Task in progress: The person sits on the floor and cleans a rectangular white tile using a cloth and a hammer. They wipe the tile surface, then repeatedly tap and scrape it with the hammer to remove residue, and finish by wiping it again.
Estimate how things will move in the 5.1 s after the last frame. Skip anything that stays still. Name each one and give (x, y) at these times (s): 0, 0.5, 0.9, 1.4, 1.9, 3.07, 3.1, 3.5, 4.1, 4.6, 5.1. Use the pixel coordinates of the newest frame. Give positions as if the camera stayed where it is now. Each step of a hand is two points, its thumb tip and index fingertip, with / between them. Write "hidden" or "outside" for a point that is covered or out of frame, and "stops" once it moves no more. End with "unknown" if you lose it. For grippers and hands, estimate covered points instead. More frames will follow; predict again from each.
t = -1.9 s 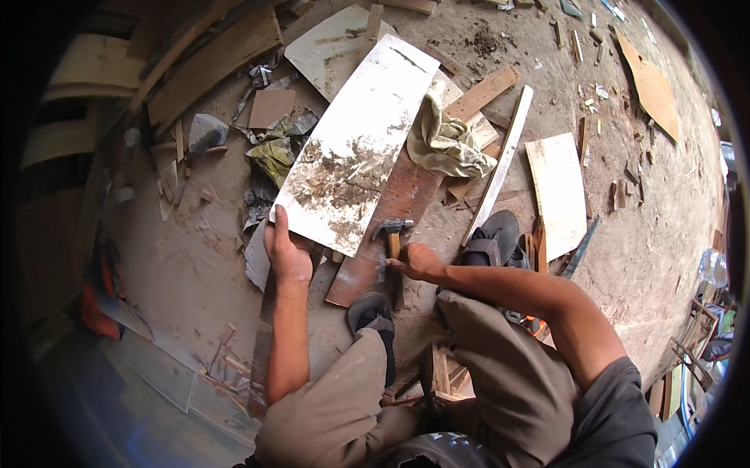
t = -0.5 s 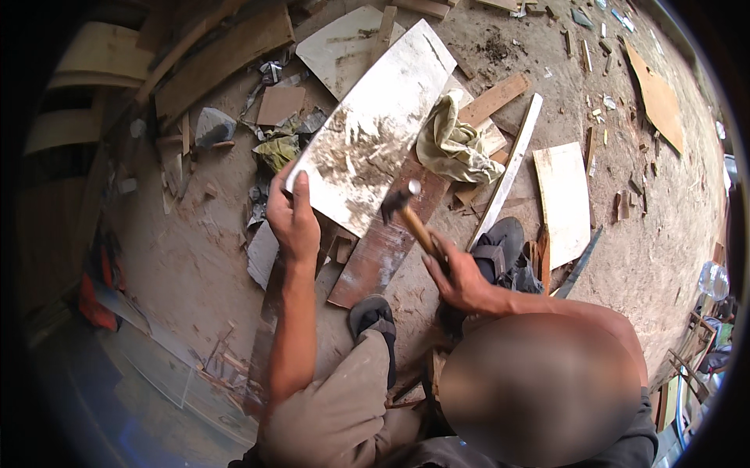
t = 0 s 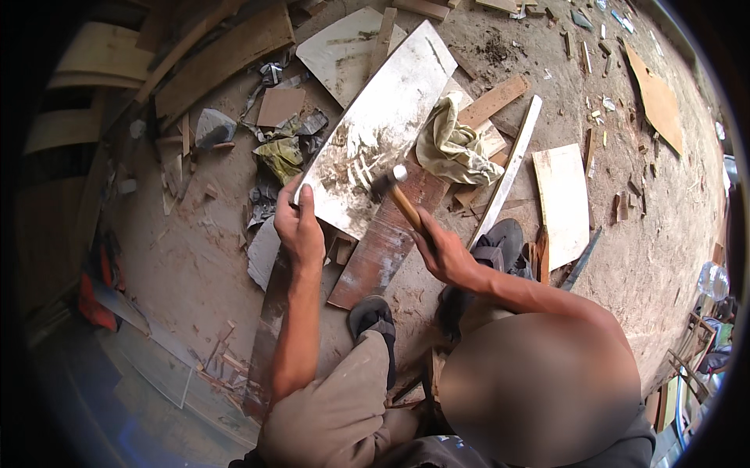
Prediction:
white rectangular tile: (375, 131) (367, 126) (375, 125) (380, 124) (384, 123) (386, 121) (386, 122) (384, 122) (390, 124) (390, 121) (387, 118)
claw hammer with wooden handle: (409, 214) (436, 195) (428, 134) (425, 172) (419, 197) (410, 220) (412, 209) (412, 201) (427, 160) (412, 185) (405, 203)
left hand: (305, 183)/(305, 175) (304, 180)/(302, 171) (311, 184)/(325, 169) (326, 191)/(339, 179) (330, 189)/(346, 183) (330, 189)/(343, 179) (332, 189)/(345, 179) (333, 192)/(344, 182) (336, 193)/(351, 187) stops
right hand: (417, 237)/(420, 207) (438, 214)/(441, 197) (425, 149)/(429, 148) (424, 182)/(428, 180) (416, 201)/(420, 198) (403, 227)/(407, 220) (406, 214)/(410, 209) (405, 210)/(405, 210) (413, 174)/(414, 182) (401, 195)/(404, 200) (403, 206)/(403, 208)

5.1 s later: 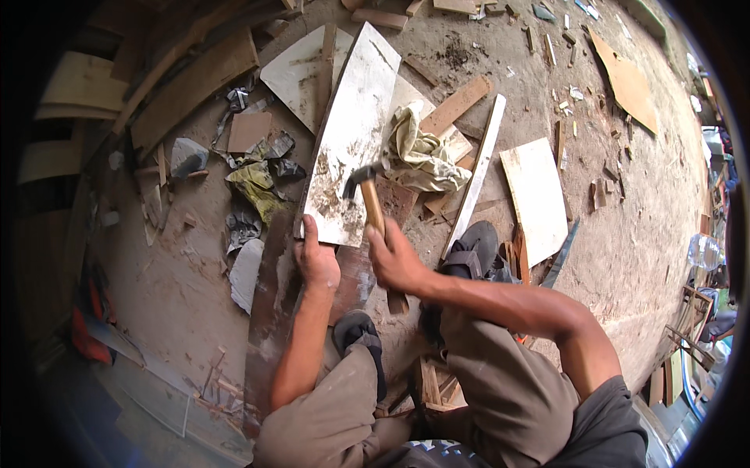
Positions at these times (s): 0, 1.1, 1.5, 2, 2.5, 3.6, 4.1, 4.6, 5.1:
claw hammer with wooden handle: (374, 218) (359, 191) (362, 184) (349, 224) (354, 221) (358, 237) (369, 212) (389, 192) (394, 203)
left hand: (308, 216)/(320, 206) (318, 215)/(326, 202) (323, 217)/(328, 203) (325, 221)/(323, 201) (295, 215)/(309, 188) (308, 214)/(311, 190) stops
right hand: (372, 221)/(373, 223) (350, 212)/(358, 210) (352, 205)/(359, 206) (344, 236)/(349, 228) (347, 237)/(355, 236) (349, 244)/(356, 238) (363, 223)/(367, 221) (374, 210)/(380, 218) (381, 222)/(384, 228)

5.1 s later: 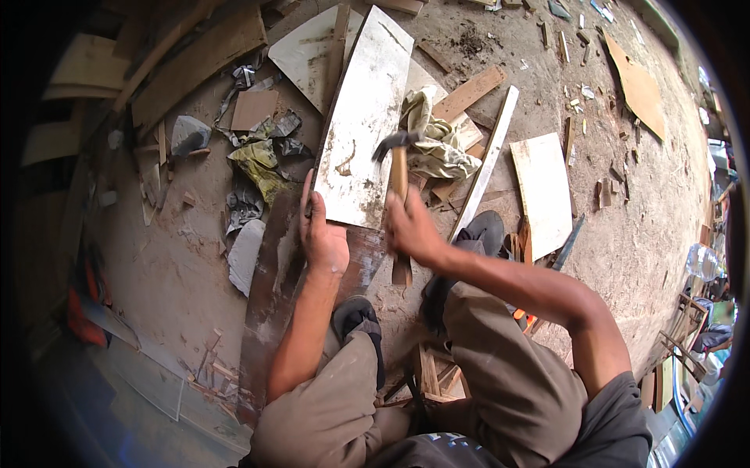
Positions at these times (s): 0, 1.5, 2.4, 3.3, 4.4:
white rectangular tile: (363, 116) (353, 125) (353, 129) (370, 125) (379, 129)
claw hammer with wooden handle: (400, 186) (392, 197) (379, 169) (400, 199) (413, 184)
left hand: (313, 193)/(317, 170) (296, 187)/(308, 175) (293, 189)/(305, 178) (336, 190)/(337, 181) (357, 202)/(347, 188)
right hand: (386, 205)/(389, 211) (395, 218)/(401, 207) (405, 169)/(417, 168) (412, 205)/(416, 203) (424, 177)/(440, 178)

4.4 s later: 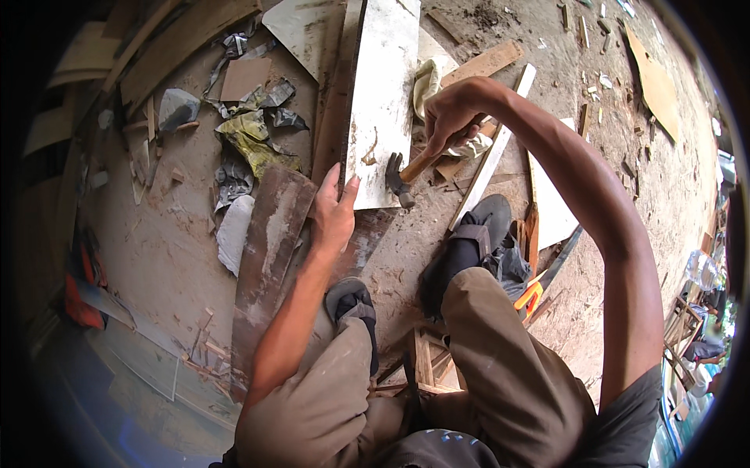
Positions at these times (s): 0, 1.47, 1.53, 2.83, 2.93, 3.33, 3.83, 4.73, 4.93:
claw hammer with wooden handle: (420, 163) (488, 181) (488, 181) (488, 181) (488, 181) (488, 181) (488, 181) (488, 181) (486, 174)
left hand: (356, 179)/(346, 163) (358, 176)/(360, 163) (359, 177)/(360, 164) (350, 169)/(353, 156) (350, 167)/(353, 155) (353, 164)/(355, 150) (359, 168)/(354, 155) (357, 173)/(361, 161) (354, 172)/(361, 160)
right hand: (432, 155)/(450, 157) (403, 176)/(404, 166) (404, 175)/(404, 166) (408, 157)/(416, 157) (410, 157)/(417, 155) (411, 162)/(413, 155) (412, 155)/(417, 159) (454, 152)/(465, 144) (487, 191)/(497, 173)

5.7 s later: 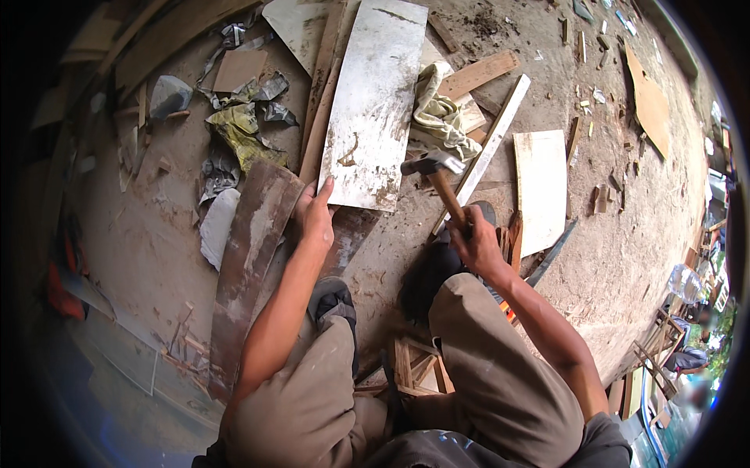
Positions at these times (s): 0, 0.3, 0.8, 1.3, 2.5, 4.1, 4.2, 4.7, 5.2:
white rectangular tile: (374, 105) (370, 104) (368, 102) (318, 147) (317, 156) stops
claw hammer with wooden handle: (449, 198) (433, 203) (419, 126) (370, 139) (360, 138) (365, 134) (367, 133) (393, 112) (367, 136)
left hand: (330, 176)/(331, 176) (332, 179)/(330, 181) (339, 192)/(331, 182) (253, 257)/(249, 244) (294, 260)/(283, 243) (308, 262)/(288, 246) (308, 262)/(289, 246) (308, 261)/(289, 246) (311, 267)/(287, 248)
right hand: (452, 229)/(461, 217) (441, 225)/(450, 214) (450, 147)/(446, 133) (407, 142)/(410, 125) (369, 148)/(372, 163) (372, 144)/(378, 158) (374, 143)/(381, 155) (399, 120)/(396, 136) (375, 149)/(383, 160)

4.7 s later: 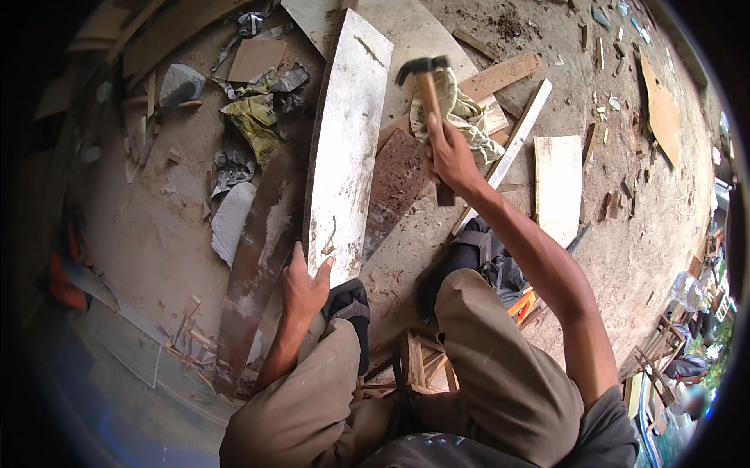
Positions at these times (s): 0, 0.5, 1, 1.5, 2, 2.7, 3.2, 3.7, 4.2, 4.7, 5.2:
white rectangular tile: (346, 146) (344, 148) (343, 153) (338, 154) (338, 152) (335, 156) (348, 148) (345, 147) (336, 142) (347, 169) (351, 171)
claw hammer with wooden handle: (432, 111) (403, 133) (401, 139) (412, 144) (395, 138) (395, 129) (451, 115) (452, 100) (395, 219) (467, 139) (470, 148)
left hand: (331, 259)/(309, 242) (333, 264)/(307, 244) (330, 266)/(303, 248) (321, 263)/(301, 245) (323, 266)/(302, 249) (324, 266)/(308, 250) (302, 255)/(286, 236) (305, 249)/(287, 237) (307, 243)/(292, 228) (322, 257)/(318, 242) (332, 259)/(326, 245)
right hand: (430, 118)/(424, 134) (403, 146)/(409, 158) (405, 141)/(407, 157) (418, 153)/(430, 163) (395, 155)/(400, 170) (405, 142)/(414, 153) (454, 126)/(456, 143) (442, 115)/(435, 132) (399, 239)/(413, 237) (430, 165)/(441, 138) (395, 142)/(381, 127)

